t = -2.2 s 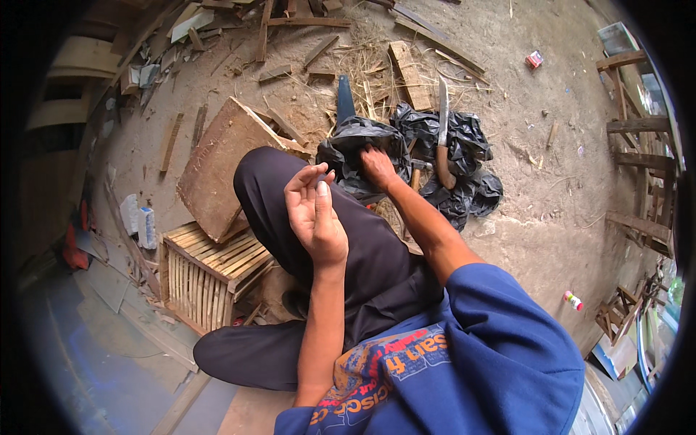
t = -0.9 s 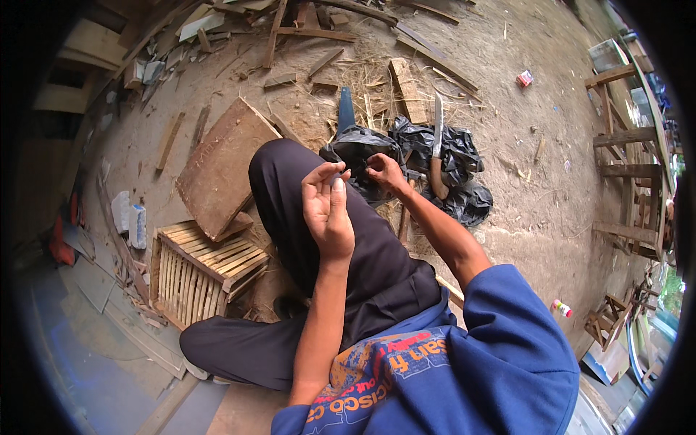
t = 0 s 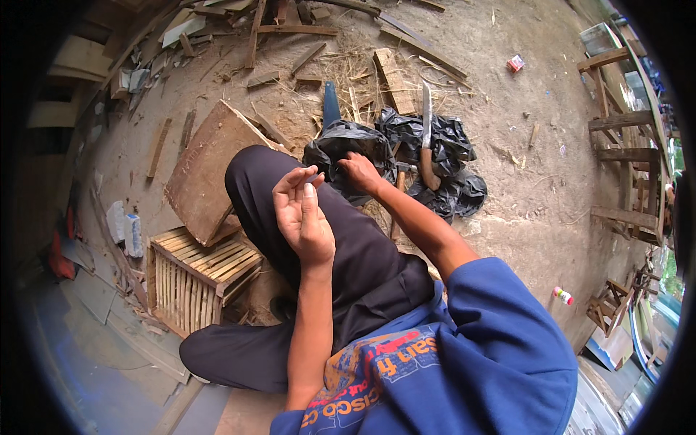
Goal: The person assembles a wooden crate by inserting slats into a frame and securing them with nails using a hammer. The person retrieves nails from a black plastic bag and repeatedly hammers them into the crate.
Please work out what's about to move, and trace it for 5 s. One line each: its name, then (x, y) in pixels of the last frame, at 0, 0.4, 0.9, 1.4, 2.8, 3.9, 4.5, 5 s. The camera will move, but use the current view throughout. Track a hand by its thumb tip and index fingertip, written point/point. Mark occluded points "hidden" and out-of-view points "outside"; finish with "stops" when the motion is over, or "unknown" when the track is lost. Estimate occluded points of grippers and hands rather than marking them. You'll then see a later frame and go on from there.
claw hammer with wooden handle: (399, 187) (399, 187) (399, 187) (399, 187) (399, 187) (399, 187) (384, 186) (164, 256)
small metal nails: (311, 178) (312, 178) (317, 176) (315, 179) (319, 173) (337, 159) (225, 220) (170, 348)
left hand: (307, 188)/(300, 170) (308, 187)/(301, 169) (312, 186)/(307, 167) (312, 188)/(306, 170) (315, 181)/(309, 163) (331, 164)/(335, 159) (221, 226)/(219, 217) (174, 346)/(172, 342)
right hand: (346, 171)/(339, 166) (342, 172)/(337, 169) (342, 176)/(337, 171) (343, 175)/(340, 169) (350, 152)/(348, 150) (400, 187)/(412, 187) (406, 160)/(413, 165) (208, 168)/(218, 166)

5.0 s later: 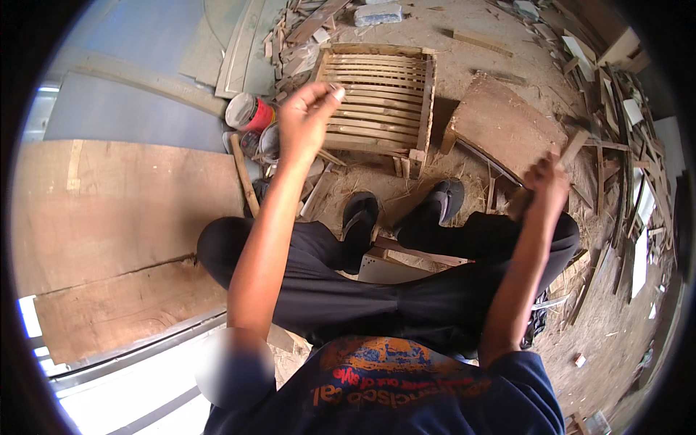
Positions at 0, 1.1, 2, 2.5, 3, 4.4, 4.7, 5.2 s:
claw hammer with wooden handle: (559, 163) (451, 154) (447, 156) (415, 146) (369, 148) (382, 152) (386, 157) (355, 152)
small metal nails: (336, 88) (384, 144) (385, 145) (386, 148) stops
left hand: (345, 95)/(344, 91) (381, 144)/(383, 141) (383, 147)/(383, 142) (382, 150)/(384, 144) (386, 151)/(386, 146) (380, 154)/(389, 146) (384, 153)/(387, 147) (386, 153)/(388, 147)
right hand: (550, 156)/(544, 159) (460, 161)/(459, 176) (456, 163)/(457, 178) (431, 172)/(441, 187) (403, 180)/(417, 193) (416, 185)/(422, 193) (415, 187)/(419, 193) (400, 185)/(411, 192)

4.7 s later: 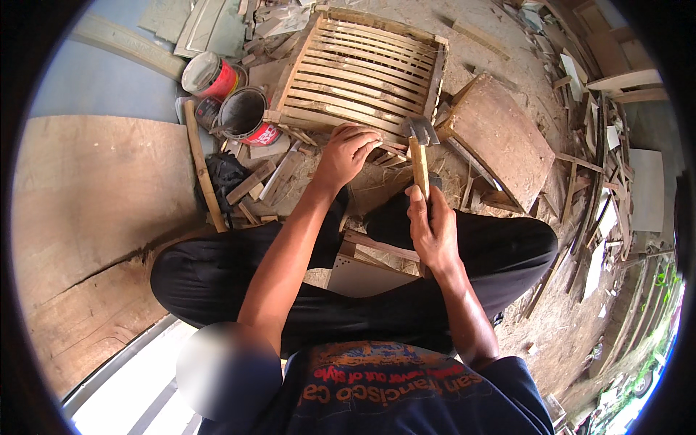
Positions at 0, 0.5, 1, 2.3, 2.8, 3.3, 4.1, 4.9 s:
claw hammer with wooden handle: (421, 174) (407, 171) (411, 166) (408, 171) (418, 168) (424, 167) (409, 170) (421, 169)
left hand: (374, 143)/(378, 136) (376, 143)/(378, 136) (377, 141)/(379, 135) (379, 141)/(378, 139) (379, 141)/(377, 138) (364, 127)/(364, 122) (384, 146)/(376, 135) (382, 143)/(375, 136)

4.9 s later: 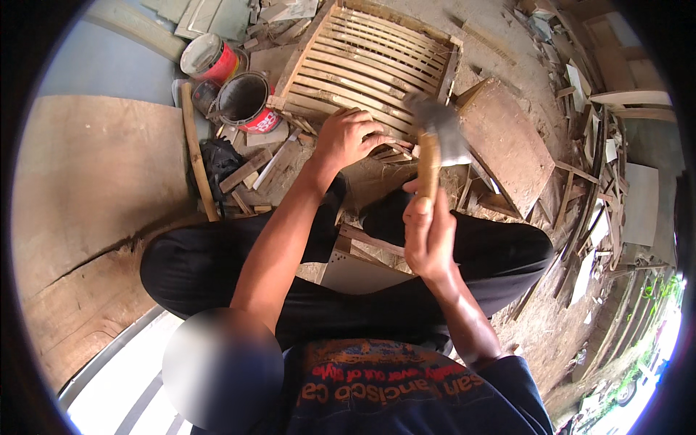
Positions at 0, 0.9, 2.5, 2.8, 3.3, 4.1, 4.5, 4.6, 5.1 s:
claw hammer with wooden handle: (428, 169) (433, 165) (411, 180) (408, 176) (412, 176) (407, 181) (411, 178) (423, 175) (462, 197)
left hand: (386, 139)/(379, 130) (388, 142)/(378, 130) (389, 145)/(381, 135) (387, 145)/(380, 134) (365, 141)/(363, 122) (366, 142)/(359, 124) stops
right hand: (415, 197)/(408, 190) (428, 188)/(411, 198) (425, 203)/(413, 207) (410, 198)/(409, 209) (412, 196)/(402, 212) (406, 201)/(400, 213) (411, 197)/(404, 212) (420, 195)/(405, 215) (422, 221)/(417, 219)

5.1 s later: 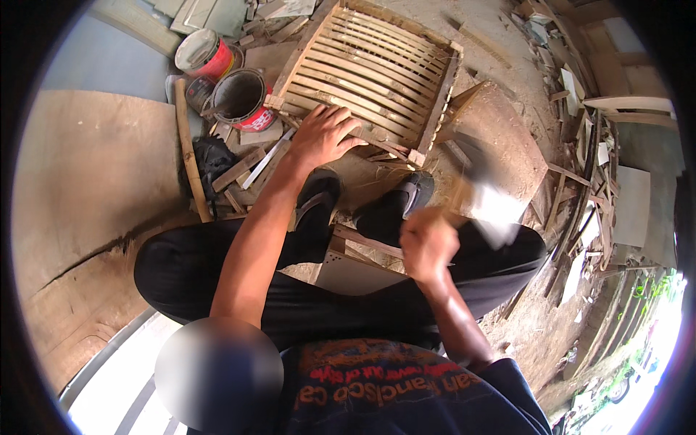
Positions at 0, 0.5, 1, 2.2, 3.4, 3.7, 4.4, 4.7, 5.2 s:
claw hammer with wooden handle: (461, 201) (441, 178) (414, 191) (407, 191) (485, 195) (406, 199) (420, 203) (432, 197) (460, 180)
right hand: (422, 223)/(415, 222) (438, 204)/(416, 224) (411, 210)/(395, 236) (409, 203)/(400, 228) (451, 231)/(421, 226) (408, 223)/(396, 235) (407, 206)/(403, 221) (415, 205)/(409, 225) (451, 188)/(437, 212)

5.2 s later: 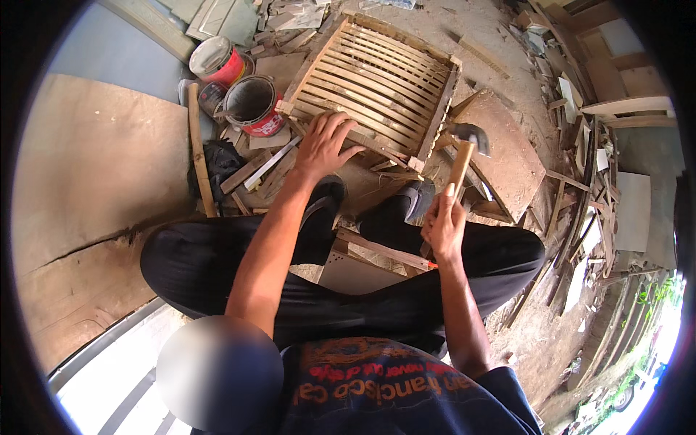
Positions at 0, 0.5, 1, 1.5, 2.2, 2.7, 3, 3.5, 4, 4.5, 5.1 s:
claw hammer with wooden handle: (457, 179) (467, 184) (442, 183) (427, 176) (421, 180) (420, 182) (413, 186) (413, 184) (409, 183) (427, 181) (430, 184)
left hand: (358, 145)/(351, 123) (377, 166)/(368, 153) (372, 160)/(363, 154) (396, 183)/(394, 174) (392, 176)/(392, 173) (383, 175)/(387, 153) (389, 184)/(395, 151) (389, 178)/(394, 150) (385, 172)/(393, 150) (391, 174)/(392, 147) (393, 172)/(389, 148)
right hand: (448, 187)/(435, 212) (459, 184)/(444, 203) (425, 186)/(422, 191) (410, 186)/(413, 181) (403, 190)/(407, 180) (403, 190)/(407, 180) (398, 196)/(403, 181) (398, 195)/(403, 178) (395, 195)/(399, 176) (410, 192)/(413, 181) (423, 206)/(435, 206)

